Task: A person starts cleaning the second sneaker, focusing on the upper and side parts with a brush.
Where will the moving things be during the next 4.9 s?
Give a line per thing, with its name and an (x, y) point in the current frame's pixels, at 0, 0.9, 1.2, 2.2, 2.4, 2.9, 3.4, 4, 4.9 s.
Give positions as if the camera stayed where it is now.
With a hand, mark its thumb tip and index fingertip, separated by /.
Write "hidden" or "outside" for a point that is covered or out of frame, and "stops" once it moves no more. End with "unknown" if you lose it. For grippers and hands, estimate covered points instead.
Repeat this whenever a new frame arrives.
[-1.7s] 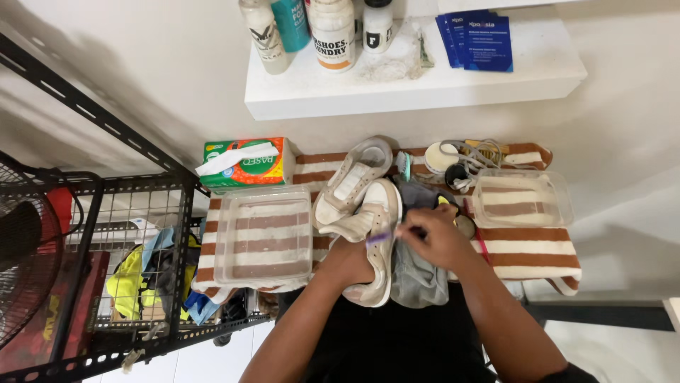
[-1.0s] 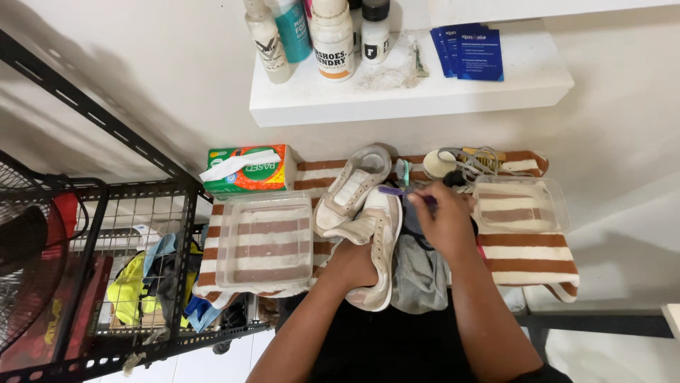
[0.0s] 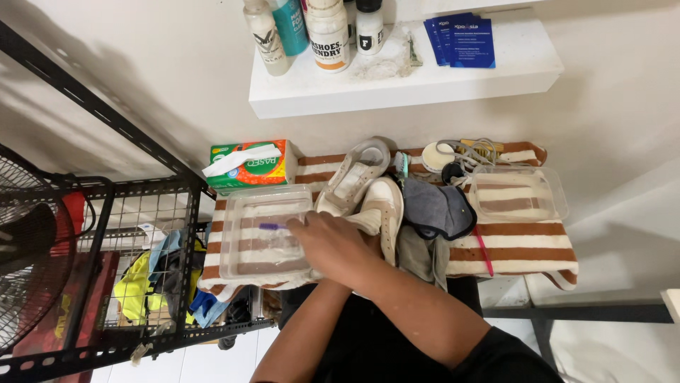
beige and white sneaker: (382, 215) (384, 228) stops
purple toothbrush: (280, 227) (389, 244) (400, 224) (396, 237) (402, 224) (393, 242) (390, 250) (403, 221) (397, 231)
left hand: (384, 257)/(380, 235) (387, 263)/(386, 218) (383, 267)/(387, 223) (374, 268)/(386, 244) (374, 264)/(384, 241) (372, 267)/(383, 240) (371, 264)/(385, 237) (377, 270)/(390, 241) (373, 272)/(382, 243)
right hand: (311, 237)/(299, 237) (390, 246)/(404, 251) (409, 227)/(419, 236) (404, 239)/(412, 246) (410, 230)/(424, 233) (399, 246)/(416, 250) (393, 251)/(410, 252) (410, 224)/(420, 232) (405, 234)/(421, 236)

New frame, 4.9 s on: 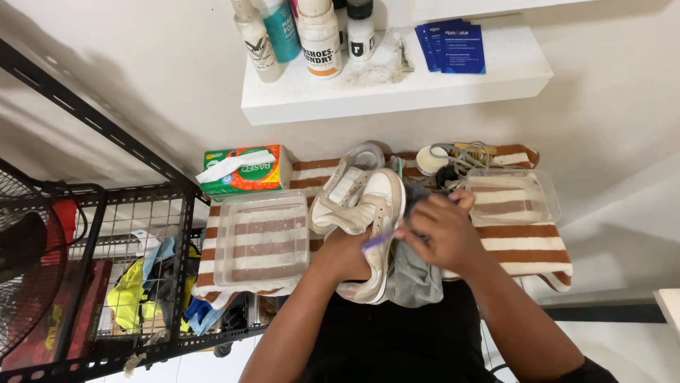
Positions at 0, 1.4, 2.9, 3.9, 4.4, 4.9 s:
beige and white sneaker: (378, 234) (376, 238) (378, 240) (372, 250) stops
purple toothbrush: (391, 235) (387, 256) (392, 253) (409, 230) (413, 234) (415, 232)
left hand: (368, 276)/(377, 247) (381, 271)/(386, 234) (386, 275)/(386, 240) (374, 289)/(378, 238) (373, 288)/(385, 248) (376, 284)/(387, 243)
right hand: (399, 238)/(415, 240) (389, 259)/(399, 261) (399, 254)/(417, 258) (414, 235)/(420, 236) (418, 238)/(433, 243) (423, 235)/(432, 237)

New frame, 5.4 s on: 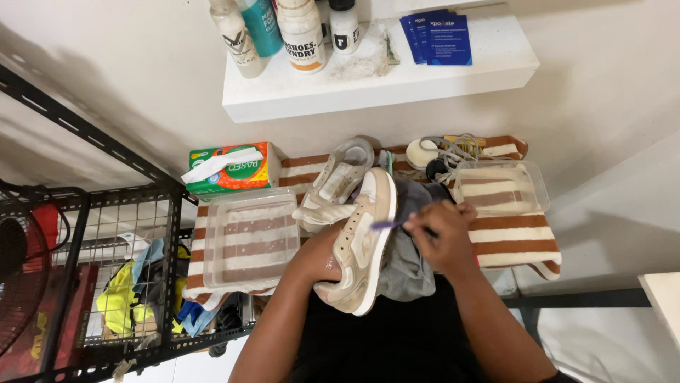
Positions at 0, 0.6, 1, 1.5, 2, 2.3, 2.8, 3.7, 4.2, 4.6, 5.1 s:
beige and white sneaker: (364, 242) (369, 211) (366, 223) (345, 220) (361, 232) (365, 239) (365, 247) (364, 248) (362, 251) (362, 248) (363, 243)
purple toothbrush: (401, 223) (295, 245) (268, 258) (371, 251) (380, 254) (389, 231) (396, 236) (398, 241) (403, 232) (386, 255) (390, 238)
left hand: (367, 279)/(373, 230) (358, 273)/(358, 256) (346, 265)/(348, 253) (358, 234)/(348, 198) (375, 254)/(366, 206) (377, 263)/(371, 211) (373, 266)/(372, 217) (369, 269)/(372, 223) (365, 274)/(372, 228) (371, 272)/(373, 222) (377, 268)/(374, 229)
right hand: (409, 226)/(409, 231) (314, 265)/(309, 255) (297, 276)/(291, 278) (383, 273)/(381, 269) (391, 264)/(395, 265) (399, 247)/(406, 248) (408, 248)/(412, 249) (412, 247)/(423, 256) (415, 243)/(422, 249) (396, 261)/(404, 264) (400, 253)/(405, 261)

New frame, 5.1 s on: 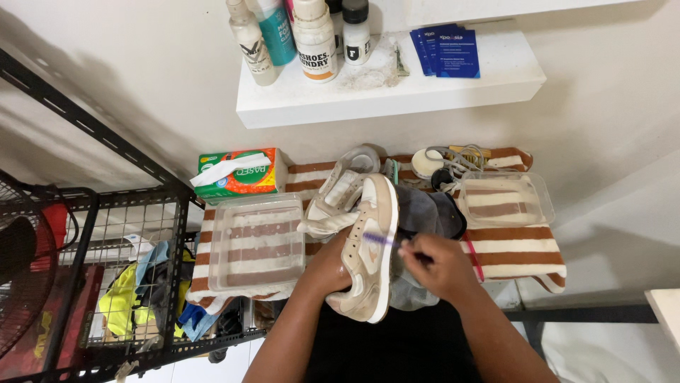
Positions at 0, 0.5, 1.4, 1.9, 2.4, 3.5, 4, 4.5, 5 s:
beige and white sneaker: (368, 248) (368, 245) (357, 234) (355, 235) (356, 234) stops
purple toothbrush: (394, 244) (397, 228) (379, 236) (382, 234) (372, 220) (374, 221) (374, 220) (380, 233) (383, 243)
left hand: (381, 273)/(379, 234) (377, 270)/(372, 239) (377, 256)/(375, 236) (373, 250)/(370, 231) (372, 248)/(369, 230) stops
right hand: (404, 259)/(409, 267) (405, 245)/(410, 251) (386, 250)/(390, 256) (389, 252)/(395, 258) (379, 234)/(385, 240) (379, 236)/(385, 243) (379, 235)/(384, 240) (383, 252)/(390, 255) (389, 260)/(393, 265)

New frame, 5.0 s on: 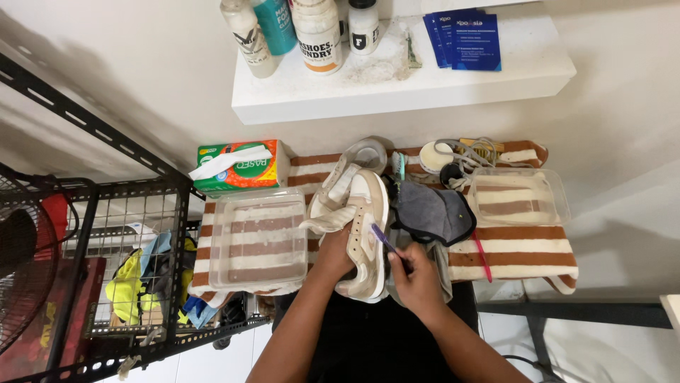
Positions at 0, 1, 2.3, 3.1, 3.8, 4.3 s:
purple toothbrush: (388, 245) (387, 227) (384, 236) (381, 228) (382, 223) (425, 203)
left hand: (373, 245)/(372, 227) (368, 241)/(367, 226) (336, 267)/(335, 256) (337, 268)/(336, 258) (335, 260)/(333, 252) (341, 256)/(339, 248)
right hand: (393, 262)/(398, 267) (392, 244)/(398, 248) (388, 251)/(393, 259) (385, 244)/(391, 247) (384, 241)/(394, 243) (416, 229)/(440, 211)

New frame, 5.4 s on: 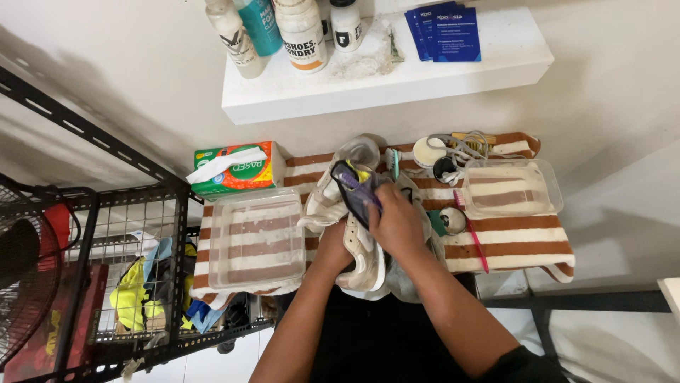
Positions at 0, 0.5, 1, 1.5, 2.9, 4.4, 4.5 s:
beige and white sneaker: (361, 243) (344, 230) (343, 230) (366, 212) (371, 242) (360, 231) (361, 230)
purple toothbrush: (364, 193) (420, 179) (414, 181) (259, 250) (387, 231) (382, 258) (395, 242)
dark gray cloth with black trim: (359, 193) (410, 209) (413, 204) stops
left hand: (339, 256)/(336, 250) (343, 253)/(340, 248) (341, 253)/(337, 249) (340, 256)/(335, 253) (384, 262)/(382, 239) (372, 249)/(370, 232) (373, 247)/(373, 231)
right hand: (374, 206)/(377, 201) (420, 202)/(428, 198) (427, 208)/(415, 187) (293, 262)/(282, 254) (396, 236)/(406, 242) (384, 262)/(394, 261) (400, 246)/(409, 246)

